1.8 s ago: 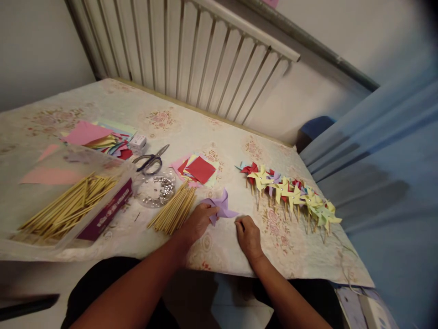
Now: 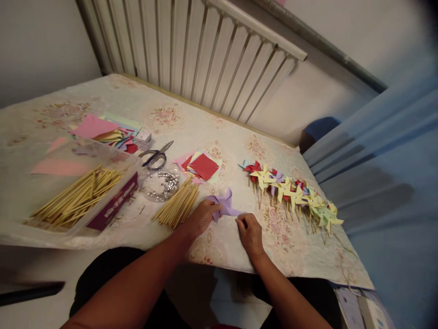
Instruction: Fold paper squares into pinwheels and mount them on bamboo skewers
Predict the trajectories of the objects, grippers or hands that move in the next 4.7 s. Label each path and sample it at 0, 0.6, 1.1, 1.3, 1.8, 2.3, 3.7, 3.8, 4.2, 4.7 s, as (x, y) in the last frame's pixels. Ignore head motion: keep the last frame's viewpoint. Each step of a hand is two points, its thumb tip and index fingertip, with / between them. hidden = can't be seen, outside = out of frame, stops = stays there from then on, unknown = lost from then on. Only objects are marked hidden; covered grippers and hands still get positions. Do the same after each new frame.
purple paper pinwheel: (224, 206) (224, 206) (224, 206) (224, 206) (224, 206) (224, 206) (220, 206) (219, 206) (221, 211) (223, 219)
left hand: (225, 207)/(222, 209) (224, 206)/(222, 208) (224, 208)/(221, 208) (224, 208)/(222, 207) (224, 207)/(220, 209) (224, 207)/(221, 208) (220, 207)/(219, 208) (220, 207)/(219, 207) (223, 212)/(220, 209) (226, 220)/(222, 216)

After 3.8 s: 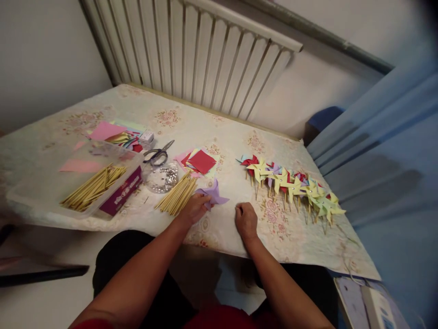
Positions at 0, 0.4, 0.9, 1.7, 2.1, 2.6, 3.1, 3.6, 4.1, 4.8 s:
purple paper pinwheel: (213, 196) (214, 200) (217, 207) (217, 208) (222, 211) (240, 222) (253, 233) stops
left hand: (213, 197)/(213, 197) (215, 201)/(214, 199) (218, 207)/(216, 205) (219, 208)/(217, 206) (224, 212)/(221, 212) (242, 224)/(238, 230) (257, 236)/(252, 244) (260, 239)/(255, 247) (259, 238)/(253, 249) (254, 236)/(250, 241)
right hand: (239, 208)/(237, 209) (241, 208)/(238, 210) (239, 207)/(238, 208) (241, 209)/(239, 209) (250, 224)/(248, 224) (268, 233)/(267, 233) (262, 239)/(261, 241) (260, 240)/(258, 241) stops

